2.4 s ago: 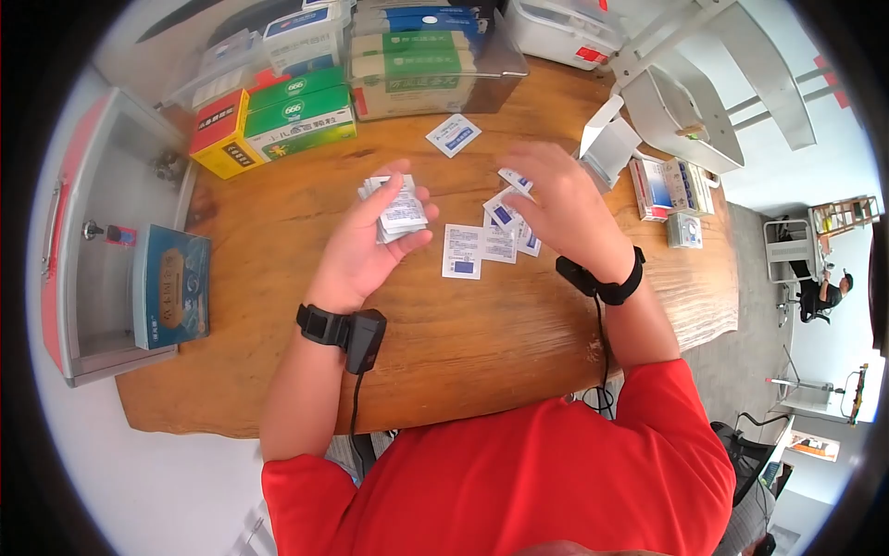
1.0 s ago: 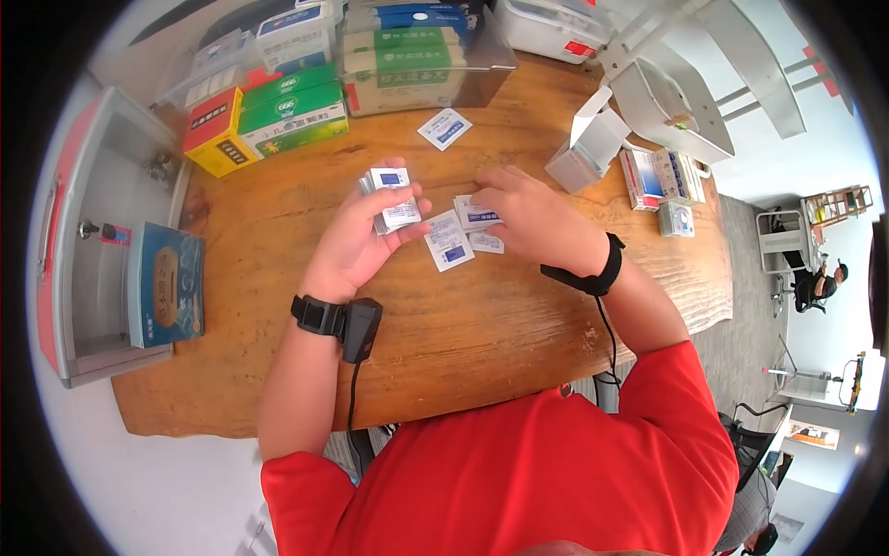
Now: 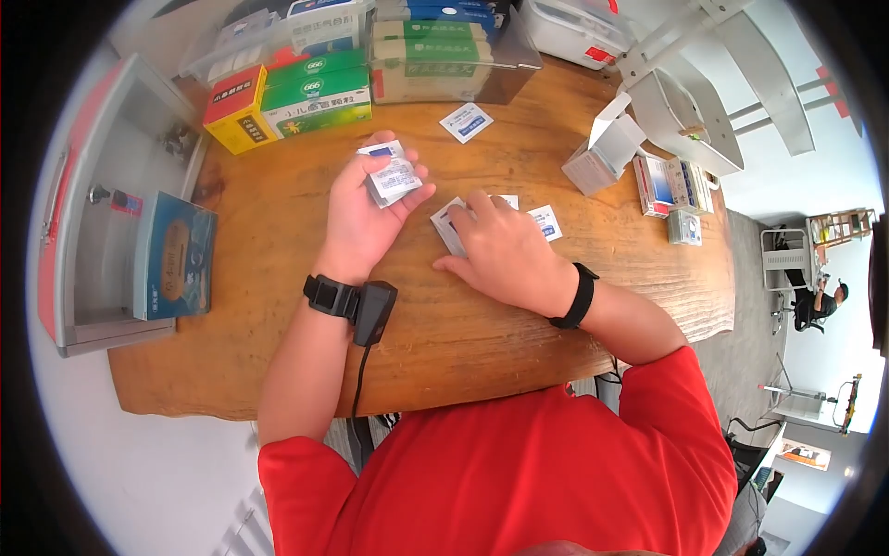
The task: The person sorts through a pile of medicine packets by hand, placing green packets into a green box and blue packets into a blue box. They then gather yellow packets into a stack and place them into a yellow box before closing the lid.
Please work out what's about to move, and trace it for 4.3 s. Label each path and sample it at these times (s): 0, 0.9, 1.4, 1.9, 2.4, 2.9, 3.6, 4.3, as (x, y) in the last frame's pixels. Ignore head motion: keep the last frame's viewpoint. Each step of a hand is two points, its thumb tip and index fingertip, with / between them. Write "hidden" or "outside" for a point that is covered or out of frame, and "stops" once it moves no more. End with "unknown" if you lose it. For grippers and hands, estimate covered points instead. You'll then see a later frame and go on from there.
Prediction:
stack of white and blue wipe packets: (390, 174) (411, 183) (431, 193) (407, 182) (412, 185) (413, 188) (425, 186) (413, 184)
white and blue wipe packet: (450, 225) (486, 165) hidden hidden hidden hidden hidden hidden
white and blue wipe packet: (504, 204) (504, 204) (504, 204) (504, 204) (504, 204) (524, 233) (537, 229) (499, 176)
left hand: (379, 160)/(391, 136) (409, 145)/(419, 143) (434, 160)/(454, 152) (397, 154)/(420, 144) (412, 165)/(422, 150) (414, 166)/(426, 156) (439, 187)/(439, 151) (410, 161)/(429, 147)
right hand: (450, 256)/(467, 229) (503, 174)/(490, 149) (454, 214)/(432, 159) (551, 249)/(540, 208) (542, 255)/(523, 214) (543, 257)/(548, 234) (532, 246)/(544, 227) (472, 136)/(467, 113)

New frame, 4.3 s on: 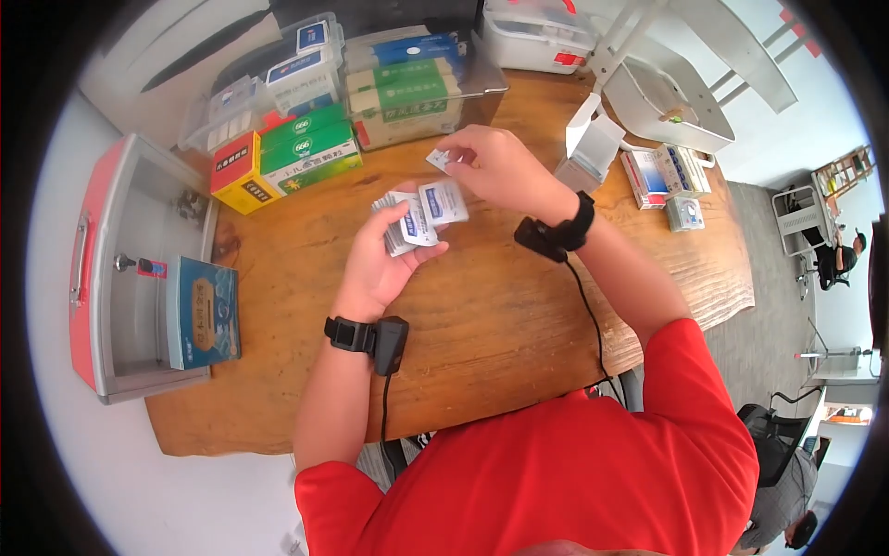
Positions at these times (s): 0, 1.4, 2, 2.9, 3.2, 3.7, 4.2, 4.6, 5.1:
stack of white and blue wipe packets: (406, 222) (390, 215) (389, 215) (406, 221) (408, 222) (407, 220) (426, 235) stops
white and blue wipe packet: (442, 160) (445, 208) (444, 197) hidden hidden hidden hidden hidden hidden
white and blue wipe packet: (443, 203) (443, 203) (452, 223) hidden hidden hidden hidden hidden hidden
left hand: (398, 203)/(415, 186) (395, 209)/(387, 179) (391, 208)/(387, 179) (418, 204)/(423, 183) (427, 211)/(427, 184) (404, 200)/(415, 184) (437, 223)/(448, 200) (401, 201)/(436, 193) (419, 212)/(444, 200)
right hand: (451, 169)/(444, 148) (447, 199)/(447, 183) (445, 212)/(447, 184) (411, 179)/(415, 178) (424, 201)/(415, 198) (432, 264)/(410, 189) (434, 268)/(404, 181) (438, 261)/(405, 183) (436, 261)/(403, 187)

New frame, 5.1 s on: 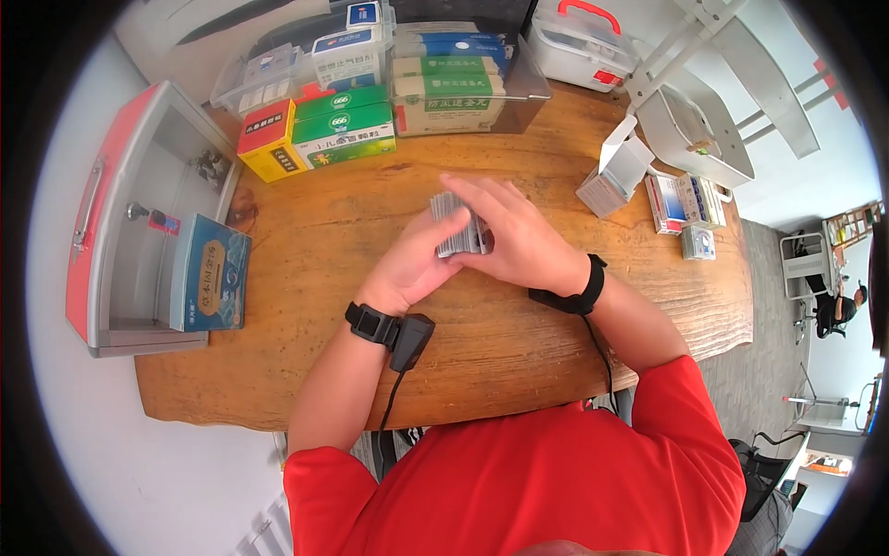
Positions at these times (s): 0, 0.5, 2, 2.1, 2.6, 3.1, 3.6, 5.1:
left hand: (454, 203)/(478, 196) (478, 240)/(488, 203) (473, 235)/(483, 211) (474, 234)/(483, 208) (476, 234)/(482, 202) (474, 233)/(486, 218) (475, 233)/(486, 216) (471, 234)/(481, 212)

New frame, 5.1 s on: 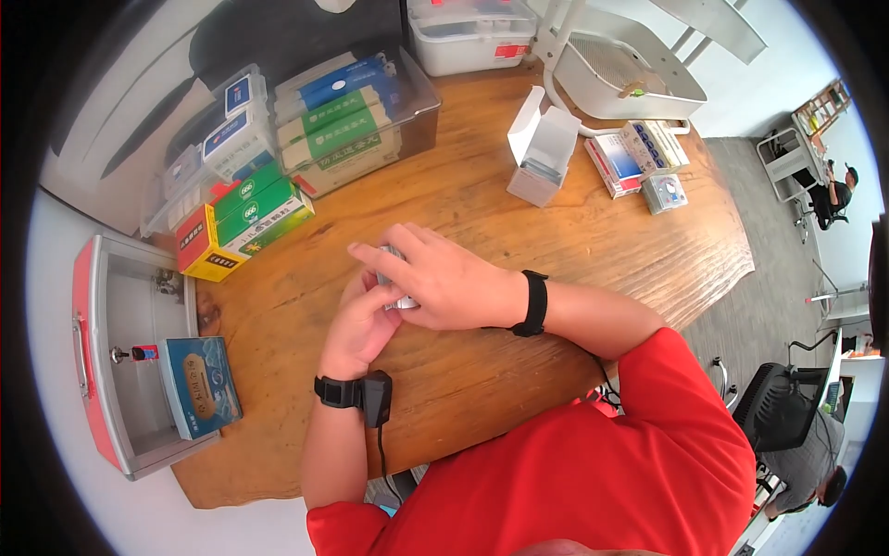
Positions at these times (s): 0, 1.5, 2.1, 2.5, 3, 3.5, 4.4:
stack of white and blue wipe packets: (396, 278) (389, 281) (379, 268) stops
left hand: (396, 283)/(402, 255) (395, 278)/(406, 257) (380, 269)/(395, 246) stops
right hand: (401, 300)/(355, 248) (398, 299)/(345, 238) (393, 297)/(358, 226) (397, 297)/(370, 233) (395, 295)/(372, 229) (394, 296)/(374, 230) (397, 302)/(403, 263)

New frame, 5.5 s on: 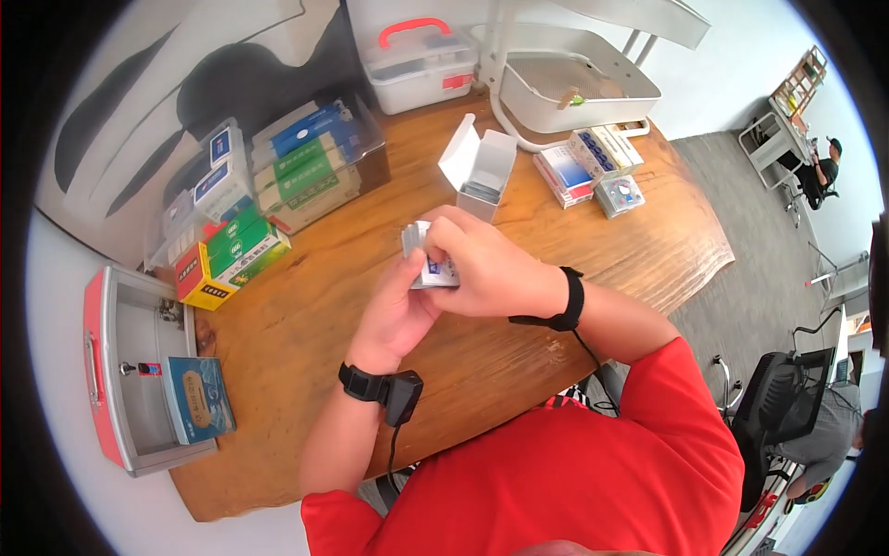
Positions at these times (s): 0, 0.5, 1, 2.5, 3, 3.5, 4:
stack of white and blue wipe packets: (431, 256) (515, 224) (504, 243) (522, 229) (531, 159) (493, 158) (486, 174)
left hand: (410, 248)/(438, 240) (478, 211)/(515, 213) (484, 224)/(508, 225) (500, 201)/(523, 207) (470, 196)/(484, 221) (456, 193)/(443, 206) (470, 200)/(448, 199)
right hand: (432, 285)/(441, 253) (513, 259)/(530, 219) (503, 273)/(514, 238) (530, 243)/(525, 207) (530, 171)/(540, 142) (502, 161)/(498, 136) (497, 174)/(491, 151)

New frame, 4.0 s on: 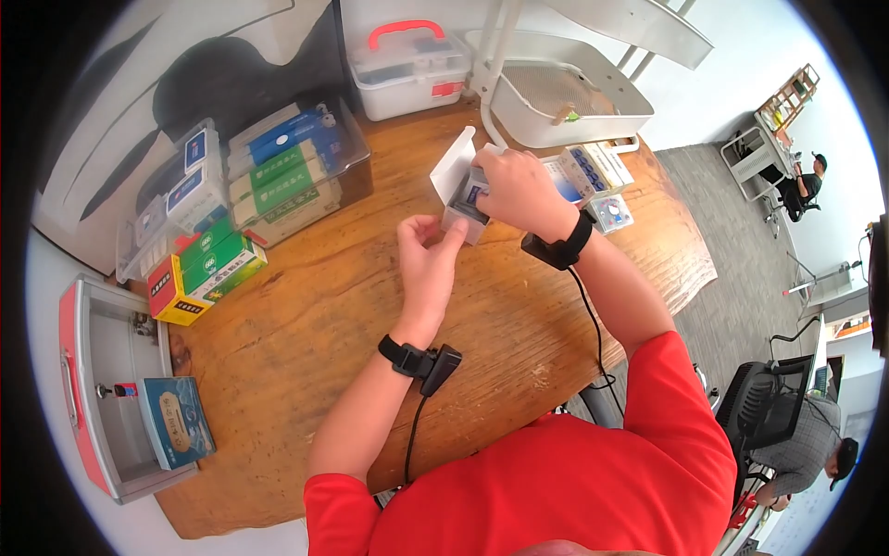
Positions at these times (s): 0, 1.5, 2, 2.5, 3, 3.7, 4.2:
stack of white and blue wipe packets: (475, 192) (391, 284) (357, 304) (350, 312) (336, 310) stops
white cardboard wipes box: (465, 195) (403, 271) (368, 292) (361, 301) (351, 299) stops
left hand: (460, 221)/(435, 218) (394, 315)/(367, 263) (361, 336)/(329, 289) (357, 343)/(331, 300) stops
right hand: (487, 192)/(482, 168) (478, 281)/(462, 236) (427, 299)/(414, 258) (422, 314)/(415, 273) (369, 371)/(337, 332) (371, 359)/(327, 323) (374, 360)/(333, 326)

